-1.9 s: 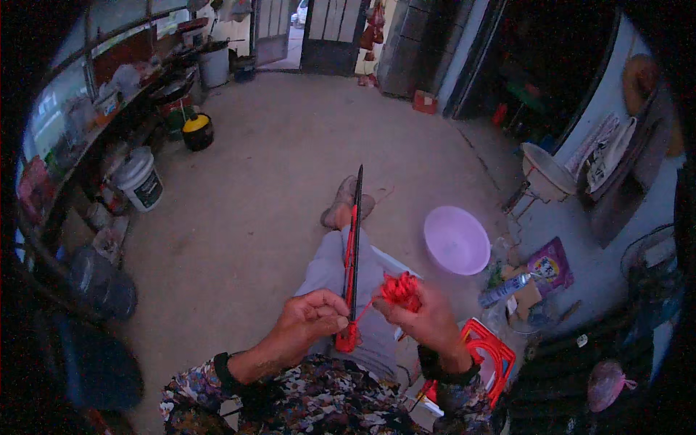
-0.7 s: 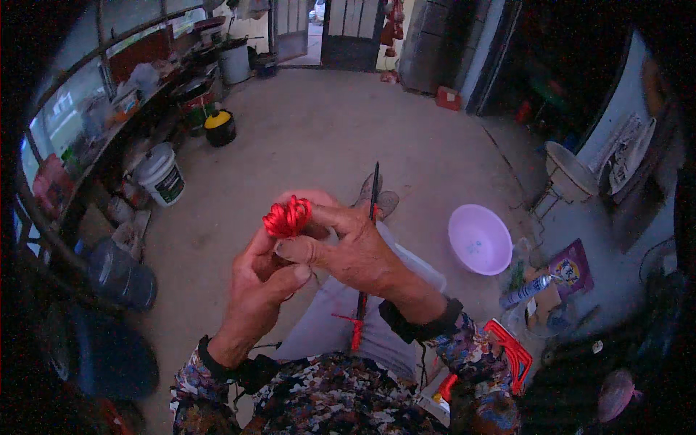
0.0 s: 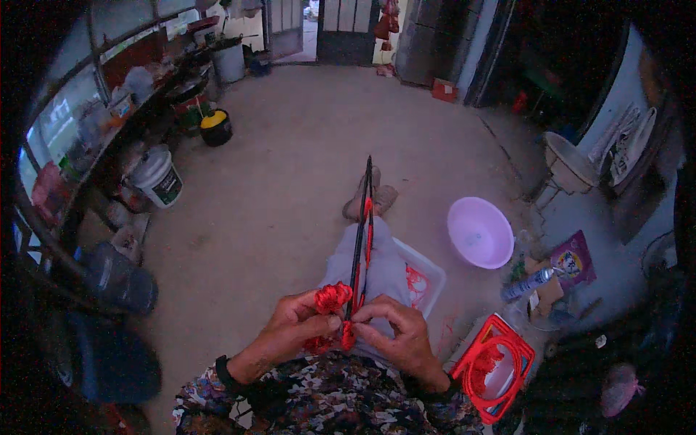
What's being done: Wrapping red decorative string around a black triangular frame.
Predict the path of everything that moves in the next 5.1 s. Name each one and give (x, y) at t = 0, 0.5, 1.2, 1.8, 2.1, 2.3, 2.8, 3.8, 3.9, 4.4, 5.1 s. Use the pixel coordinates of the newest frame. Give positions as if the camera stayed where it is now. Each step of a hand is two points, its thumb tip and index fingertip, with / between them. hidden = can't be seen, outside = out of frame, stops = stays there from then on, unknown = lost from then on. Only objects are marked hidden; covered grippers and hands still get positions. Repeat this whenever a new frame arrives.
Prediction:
black frame partly wrapped in red string: (360, 254) (357, 257) (363, 258) (373, 259) (383, 264) (382, 268) (382, 269) (377, 267) (374, 268) stops
bundle of red string: (331, 307) (335, 314) (343, 308) (357, 306) (367, 311) (369, 311) (366, 311) (359, 308) stops
left hand: (339, 322)/(347, 304) (346, 331)/(352, 311) (354, 318)/(359, 313) (367, 320)/(371, 316) (378, 324)/(380, 321) (380, 326)/(383, 319) (378, 324)/(378, 326) (370, 323)/(374, 320) (369, 323)/(372, 319) (369, 326)/(373, 319) (367, 330)/(373, 324)
right hand: (360, 328)/(362, 318) (363, 334)/(364, 327) (370, 341)/(370, 332) (377, 349)/(378, 336) (380, 351)/(387, 340) (389, 343)/(393, 339) (381, 352)/(385, 343) (389, 335)/(392, 331) (392, 337)/(394, 332) (377, 348)/(380, 344) (385, 341)/(386, 339)

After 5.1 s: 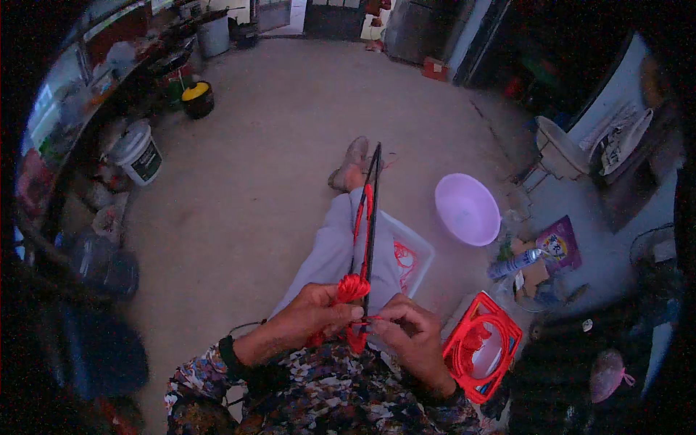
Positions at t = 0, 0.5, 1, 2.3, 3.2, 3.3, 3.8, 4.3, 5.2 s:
black frame partly wrapped in red string: (365, 248) (368, 240) (365, 237) (351, 247) (362, 216) (366, 222) (367, 231) (370, 235) (361, 250)
bundle of red string: (349, 294) (355, 295) (383, 302) (515, 299) (447, 292) (438, 290) (407, 264) (418, 258) (410, 272)
left hand: (358, 312)/(364, 305) (349, 307)/(360, 294) (373, 319)/(378, 286) (346, 359)/(350, 341) (378, 302)/(378, 287) (383, 306)/(383, 293) (376, 287)/(379, 281) (376, 284)/(379, 281) (361, 289)/(362, 288)
right hand: (379, 324)/(379, 322) (417, 303)/(400, 300) (386, 329)/(371, 303) (542, 272)/(532, 272) (448, 272)/(450, 272) (434, 273)/(436, 271) (395, 264)/(384, 258) (400, 261)/(394, 255) (387, 285)/(387, 283)

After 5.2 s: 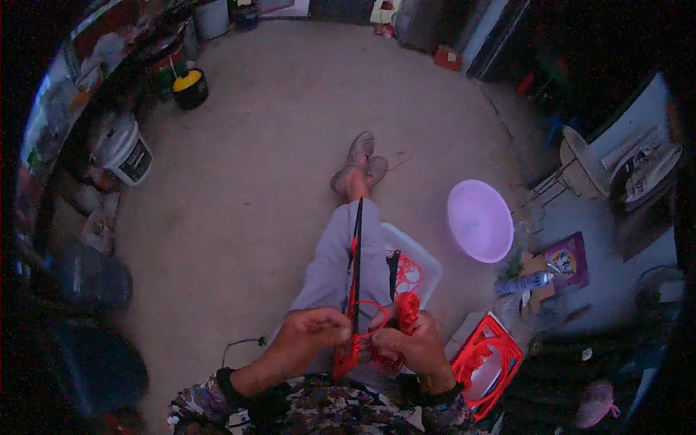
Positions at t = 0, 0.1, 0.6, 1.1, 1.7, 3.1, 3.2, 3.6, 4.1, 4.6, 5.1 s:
black frame partly wrapped in red string: (352, 288) (351, 289) (359, 290) (371, 289) (386, 294) (380, 298) (380, 297) (377, 296) (377, 297) (377, 295) (377, 291)
bundle of red string: (406, 318) (399, 320) (401, 325) (406, 327) (423, 330) (395, 357) (397, 357) (411, 355) (398, 354) (401, 351) (410, 340)
left hand: (348, 333)/(350, 330) (344, 337)/(345, 330) (350, 349)/(351, 343) (361, 359)/(363, 353) (371, 360)/(374, 355) (369, 365)/(372, 359) (370, 366)/(373, 357) (366, 364)/(367, 351) (363, 364)/(364, 351) (367, 360)/(368, 351) (364, 353)/(366, 344)
right hand: (377, 331)/(378, 326) (370, 337)/(370, 331) (375, 345)/(373, 344) (388, 352)/(382, 351) (410, 356)/(393, 348) (376, 376)/(386, 346) (377, 379)/(385, 347) (383, 366)/(385, 354) (380, 368)/(385, 352) (378, 361)/(385, 342) (385, 352)/(384, 337)

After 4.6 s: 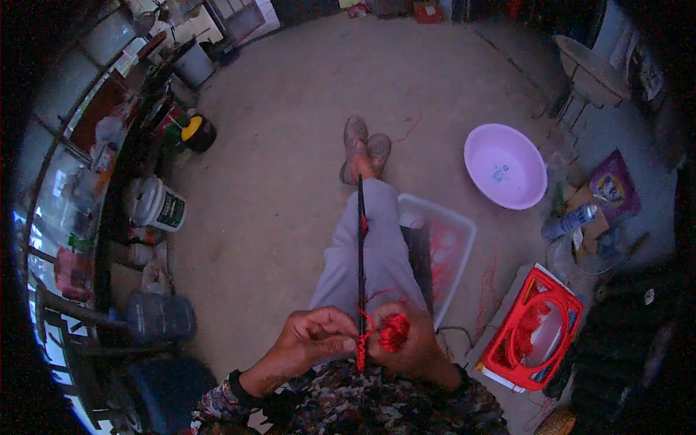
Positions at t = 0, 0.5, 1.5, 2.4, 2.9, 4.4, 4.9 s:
black frame partly wrapped in red string: (362, 275) (361, 271) (374, 253) (361, 270) (360, 255) stops
bundle of red string: (394, 332) (400, 319) (401, 273) (357, 251) (512, 192) (405, 298) (403, 301)
left hand: (351, 344)/(353, 334) (349, 337)/(352, 327) (354, 280)/(358, 271) (329, 259)/(330, 240) (337, 273)/(348, 260) (355, 317)/(354, 308) (354, 302)/(355, 299)
right hand: (368, 344)/(374, 323) (370, 335)/(372, 318) (389, 286)/(390, 266) (367, 253)/(360, 223) (544, 149)/(525, 145) (375, 315)/(378, 308) (373, 318)/(379, 310)

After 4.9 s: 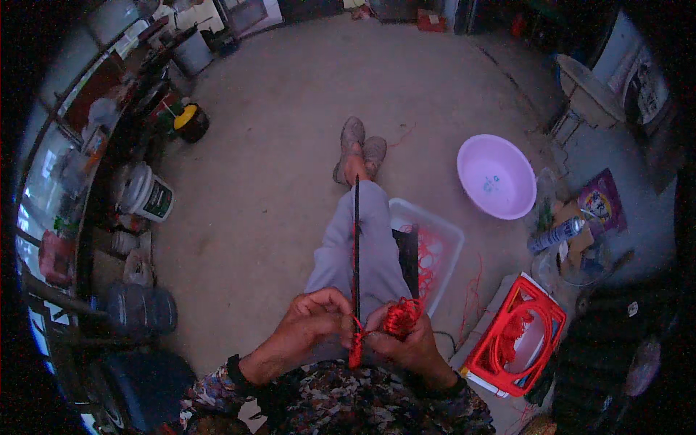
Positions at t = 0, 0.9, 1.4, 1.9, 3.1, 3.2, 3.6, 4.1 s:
bundle of red string: (401, 319) (396, 320) (398, 315) (393, 319) (404, 294) (404, 292) (414, 286) (438, 283)
left hand: (347, 320)/(348, 317) (345, 337)/(347, 329) (347, 339)/(347, 327) (355, 358)/(345, 329) (342, 352)/(333, 331) (338, 344)/(332, 328) (348, 305)/(356, 296) (383, 304)/(395, 282)
right hand: (368, 338)/(374, 329) (368, 337)/(369, 327) (370, 334)/(372, 328) (369, 333)/(373, 325) (380, 301)/(382, 294) (380, 300)/(382, 294) (385, 300)/(387, 286) (403, 290)/(410, 276)

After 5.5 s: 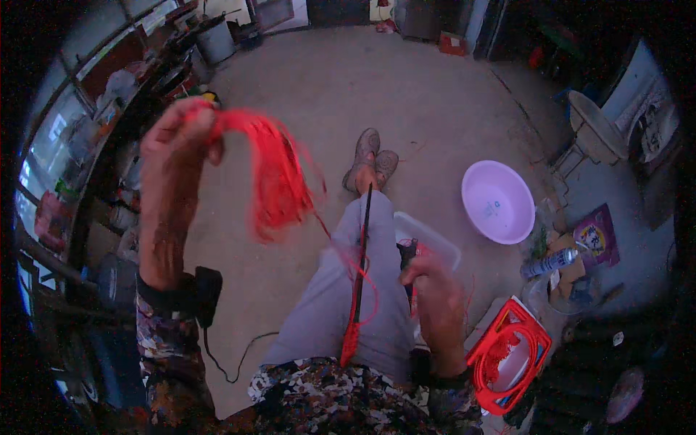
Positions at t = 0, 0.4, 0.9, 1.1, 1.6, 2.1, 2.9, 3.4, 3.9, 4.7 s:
black frame partly wrapped in red string: (359, 277) (359, 277) (359, 277) (359, 277) (359, 277) (359, 277) (358, 269) (357, 276) (333, 258) (339, 256)
bundle of red string: (264, 158) (242, 188) (280, 192) (355, 205) (582, 249) (494, 134) (349, 328) (427, 314) (443, 312) (388, 303)
left hand: (219, 122)/(221, 115) (223, 171)/(222, 166) (281, 190)/(280, 181) (350, 204)/(349, 184) (345, 301)/(351, 297) (304, 233)/(301, 212) (349, 321)/(348, 311) (354, 322)/(363, 326) (324, 312)/(340, 325) (332, 320)/(349, 326)
right hand: (415, 287)/(411, 269) (410, 267)/(411, 251) (381, 257)/(400, 216) (363, 236)/(384, 175) (616, 209)/(607, 197) (464, 166)/(464, 139) (384, 324)/(383, 308) (464, 301)/(457, 293) (438, 311)/(441, 301) (365, 318)/(365, 313)

